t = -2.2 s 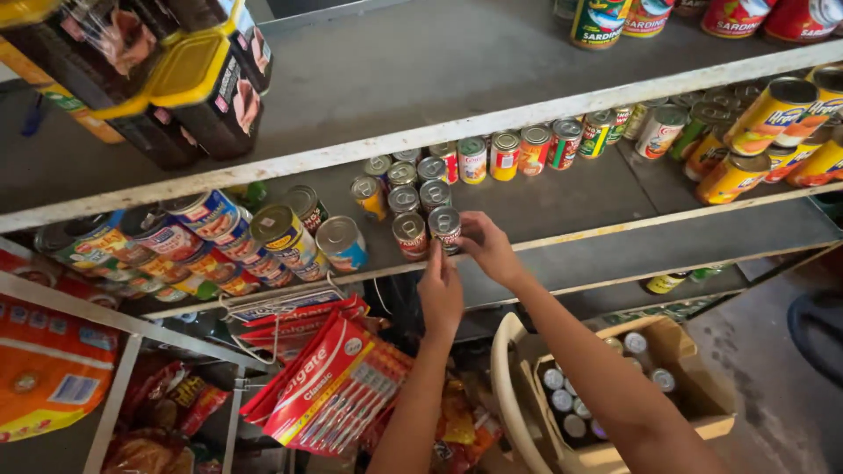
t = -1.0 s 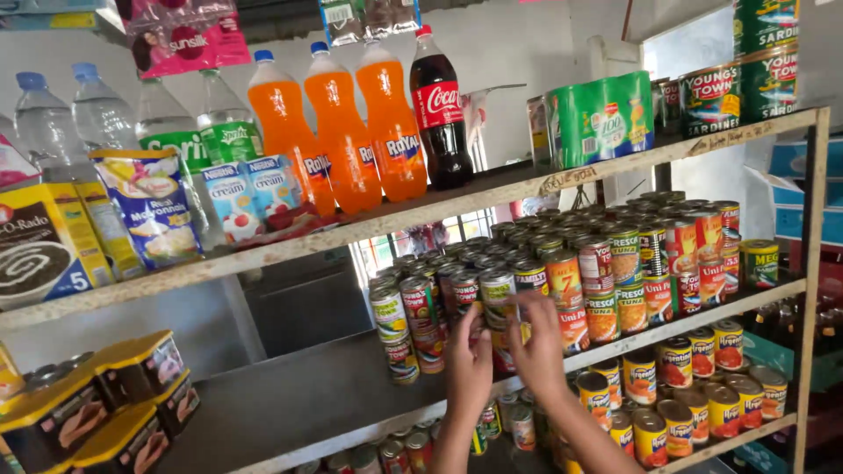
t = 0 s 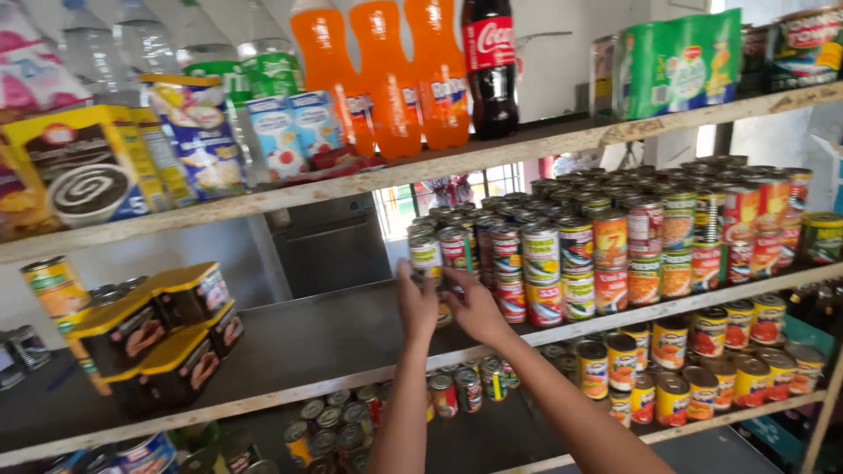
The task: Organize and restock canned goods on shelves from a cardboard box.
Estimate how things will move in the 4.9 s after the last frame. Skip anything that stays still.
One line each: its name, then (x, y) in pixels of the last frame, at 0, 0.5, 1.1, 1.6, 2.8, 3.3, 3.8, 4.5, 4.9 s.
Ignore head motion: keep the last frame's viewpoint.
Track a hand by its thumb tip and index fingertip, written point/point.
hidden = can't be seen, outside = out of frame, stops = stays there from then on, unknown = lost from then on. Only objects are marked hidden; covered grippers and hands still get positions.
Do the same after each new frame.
yellow-and-white Young's Town can: (425, 258) (423, 314) (384, 430) (380, 421) hidden hidden hidden hidden hidden
red Young's Town sardine can: (456, 250) (456, 250) (456, 250) (456, 250) (459, 237) (445, 287) (385, 399) (374, 413) (374, 405)
left hand: (427, 275)/(404, 257) (428, 346)/(400, 318) (391, 449)/(370, 425) (383, 452)/(370, 428) (450, 258)/(439, 238) (445, 312)/(423, 273) (378, 427)/(374, 399) (392, 434)/(379, 419) (404, 440)/(389, 419)
right hand: (447, 294)/(444, 269) (439, 336)/(447, 315) (395, 449)/(395, 420) (389, 442)/(399, 435) (465, 265)/(475, 236) (456, 309)/(462, 276) (384, 430)/(392, 402) (388, 433)/(396, 413) (401, 431)/(405, 414)

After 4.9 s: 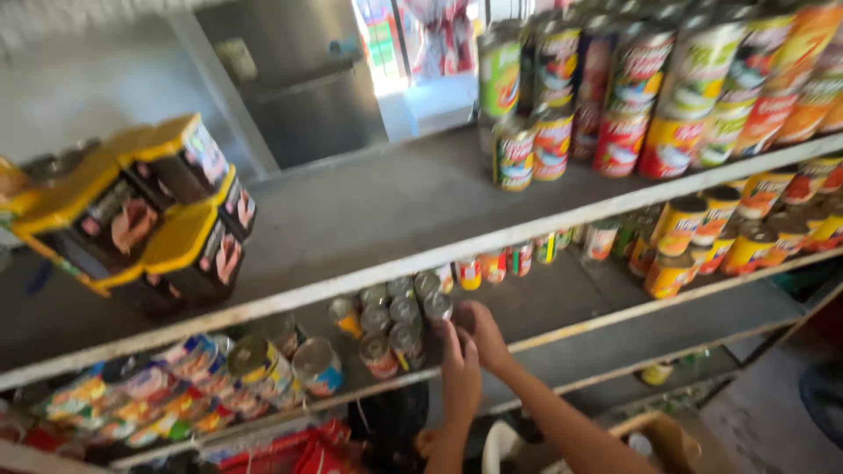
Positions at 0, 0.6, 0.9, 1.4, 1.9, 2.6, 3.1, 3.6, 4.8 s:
red Family sardine can: (551, 142) (551, 142) (541, 135) (532, 162) (540, 225) (440, 313) (437, 307) (442, 327) (442, 327)
green-and-yellow Young's Town sardine can: (514, 155) (514, 155) (514, 155) (514, 155) (514, 155) (514, 155) (514, 155) (514, 155) (546, 162)
left hand: (468, 340)/(445, 319) (609, 211)/(584, 174) (559, 128)/(544, 90) (539, 160)/(525, 131) (540, 237)/(517, 201) (442, 331)/(423, 315) (440, 329)/(423, 313) (465, 347)/(455, 329) (538, 177)/(518, 145)
right hand: (456, 329)/(459, 311) (593, 208)/(580, 178) (556, 157)/(558, 109) (540, 168)/(549, 136) (549, 248)/(554, 197) (450, 329)/(450, 300) (444, 326)/(446, 298) (473, 346)/(472, 315) (558, 181)/(563, 145)

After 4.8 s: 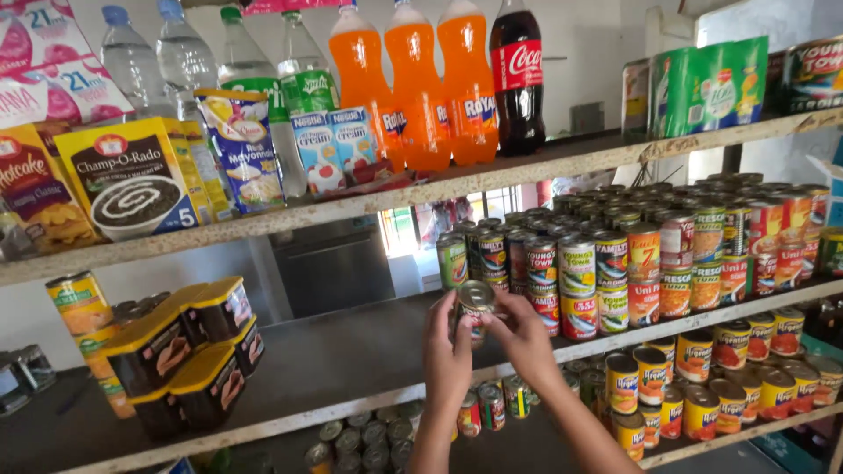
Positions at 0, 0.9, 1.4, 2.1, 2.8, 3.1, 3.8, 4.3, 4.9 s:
green-and-yellow Young's Town sardine can: (474, 308) (442, 437) (444, 431) (444, 431) (444, 431) (444, 431) (444, 431) (444, 431) hidden
light green can: (453, 261) (453, 261) (453, 261) (456, 252) (489, 317) (482, 430) (436, 425) (433, 419) hidden
left hand: (463, 319)/(449, 296) (446, 452)/(426, 429) (463, 453)/(452, 428) (458, 277)/(440, 260) (489, 335)/(466, 308) (489, 455)/(470, 427) (447, 449)/(438, 442) (452, 453)/(441, 429) (497, 356)/(486, 331)
right hand: (487, 323)/(491, 296) (453, 449)/(452, 420) (469, 447)/(465, 428) (472, 280)/(472, 256) (507, 331)/(503, 297) (495, 453)/(495, 412) (449, 440)/(449, 415) (452, 437)/(451, 431) (504, 354)/(492, 340)

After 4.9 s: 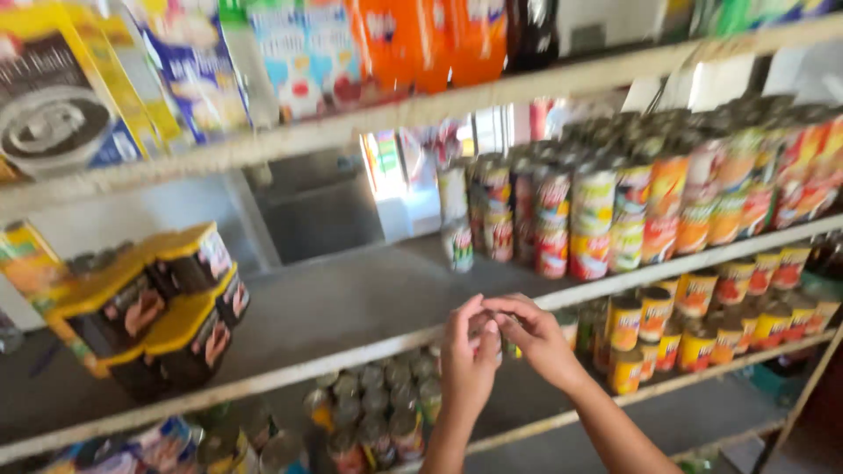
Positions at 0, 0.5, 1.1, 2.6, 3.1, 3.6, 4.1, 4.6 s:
green-and-white Young's Town can: (458, 245) (450, 247) (498, 330) (428, 362) stops
white can with yellow label panel: (453, 194) (453, 194) (453, 194) (453, 194) (457, 192) (445, 197) (490, 215) (502, 339)
left hand: (492, 324)/(479, 297) (455, 254)/(431, 241) (497, 342)/(470, 306) (478, 332)/(471, 307) (460, 197)/(443, 179) (455, 201)/(429, 187) (485, 227)/(469, 202) (502, 359)/(478, 327)
right hand: (499, 321)/(486, 306) (467, 261)/(466, 240) (514, 348)/(512, 309) (489, 334)/(484, 312) (466, 208)/(465, 189) (461, 218)/(466, 189) (500, 235)/(513, 204) (509, 363)/(518, 325)

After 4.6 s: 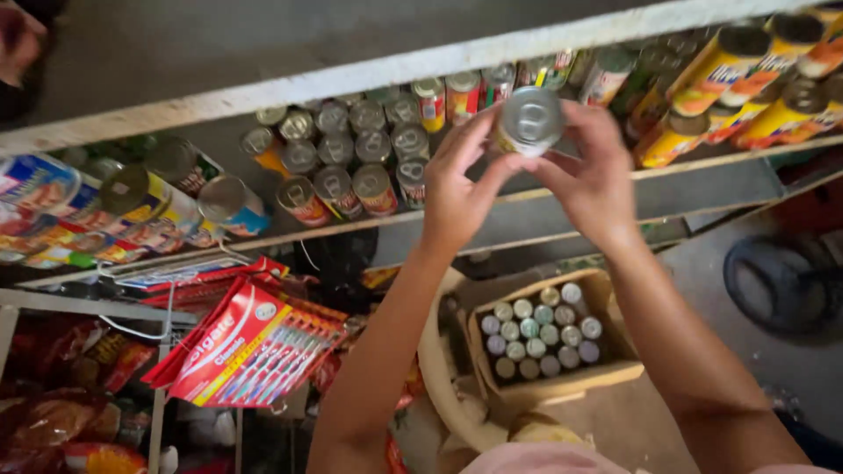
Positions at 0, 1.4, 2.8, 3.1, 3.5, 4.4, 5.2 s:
white can with yellow label panel: (529, 124) (444, 104) stops
red Young's Town sardine can: outside outside outside outside (616, 56) (441, 137) (434, 144)
left hand: (525, 158)/(500, 103) (472, 155)/(465, 131) outside outside (596, 117)/(567, 36) (448, 173)/(420, 140) (539, 142)/(522, 99)
right hand: (527, 160)/(561, 105) (475, 154)/(468, 131) outside outside (612, 107)/(659, 39) (450, 156)/(454, 132) (537, 132)/(522, 116)

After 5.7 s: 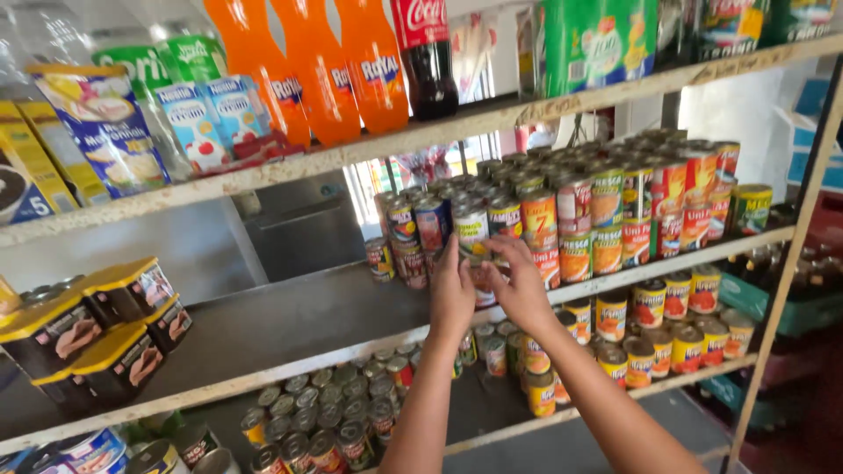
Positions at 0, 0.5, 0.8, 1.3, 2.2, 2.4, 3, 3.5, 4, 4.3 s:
yellow-and-white Young's Town can: (472, 233) (466, 280) (426, 367) (377, 408) (380, 409) (380, 414) hidden hidden hidden hidden
dark Family sardine can: (402, 222) (402, 222) (402, 222) (402, 222) (402, 222) (402, 222) (402, 222) (407, 235) (405, 234) (398, 239)
left hand: (464, 264)/(452, 234) (467, 305)/(443, 277) (439, 394)/(421, 370) (389, 444)/(381, 425) (402, 447)/(395, 428) (398, 450)/(393, 433) (420, 370)/(417, 353) (406, 247)/(396, 234) (416, 243)/(399, 231) (410, 254)/(386, 235)
right hand: (485, 267)/(485, 243) (482, 306)/(489, 271) (451, 398)/(457, 364) (403, 431)/(403, 403) (411, 431)/(410, 416) (413, 435)/(407, 421) (429, 375)/(419, 347) (424, 260)/(424, 243) (412, 260)/(418, 241) (411, 263)/(419, 244)

